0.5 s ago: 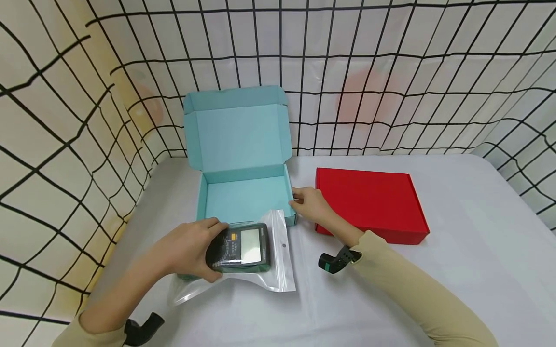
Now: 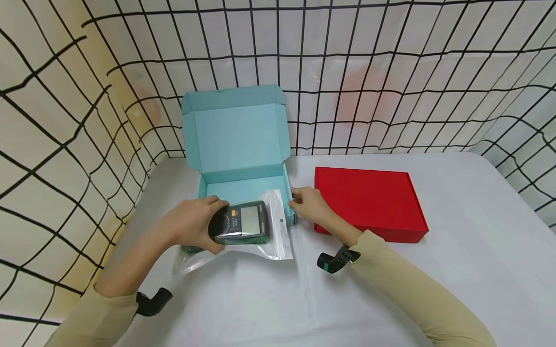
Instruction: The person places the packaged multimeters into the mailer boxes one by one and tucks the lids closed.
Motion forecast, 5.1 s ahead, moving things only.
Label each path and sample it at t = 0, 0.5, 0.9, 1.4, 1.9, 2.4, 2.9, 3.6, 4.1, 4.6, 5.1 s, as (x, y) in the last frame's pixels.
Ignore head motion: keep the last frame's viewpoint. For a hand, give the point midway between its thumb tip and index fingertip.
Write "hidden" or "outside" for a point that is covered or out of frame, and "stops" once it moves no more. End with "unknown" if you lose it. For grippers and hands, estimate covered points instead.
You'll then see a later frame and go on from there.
multimeter in clear plastic bag: (226, 226) (229, 195) (236, 190) (241, 195) stops
left hand: (230, 227) (234, 196) (241, 190) (245, 194) (246, 197) (216, 146) (196, 141) (187, 142) (191, 158) (192, 162) (198, 173)
right hand: (292, 195) (291, 195) (292, 195) (292, 195) (292, 195) (294, 169) (291, 146) (292, 152) (293, 161) (295, 161) (298, 164)

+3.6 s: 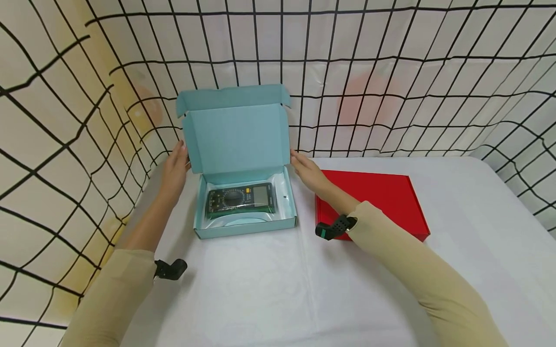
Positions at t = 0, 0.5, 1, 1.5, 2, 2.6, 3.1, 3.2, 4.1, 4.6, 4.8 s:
light blue mailer box: (242, 173) (242, 176) (242, 179) (244, 181) (245, 202) (245, 205) stops
left hand: (189, 143) (193, 159) (194, 163) (200, 174) (202, 193) (204, 202) (202, 218) (201, 220) (200, 232) stops
right hand: (294, 155) (295, 163) (297, 163) (300, 166) (294, 191) (293, 197) (296, 211) (298, 213) (300, 222) stops

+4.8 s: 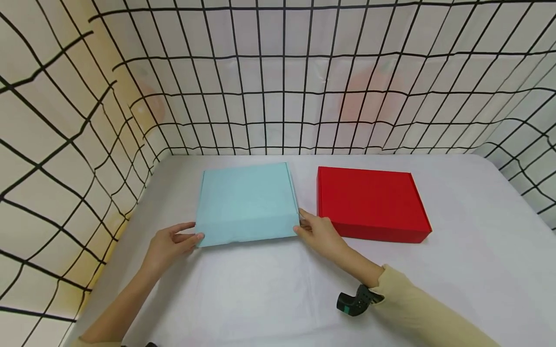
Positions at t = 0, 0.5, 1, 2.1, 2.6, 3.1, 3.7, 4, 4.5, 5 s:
left hand: (203, 227) (207, 205) (207, 206) (209, 206) (208, 206) (208, 206) (208, 206) (208, 207) (208, 203) (211, 219)
right hand: (299, 218) (291, 211) (292, 212) (293, 212) (294, 213) (295, 212) (288, 203) (293, 195) (294, 198) (295, 199)

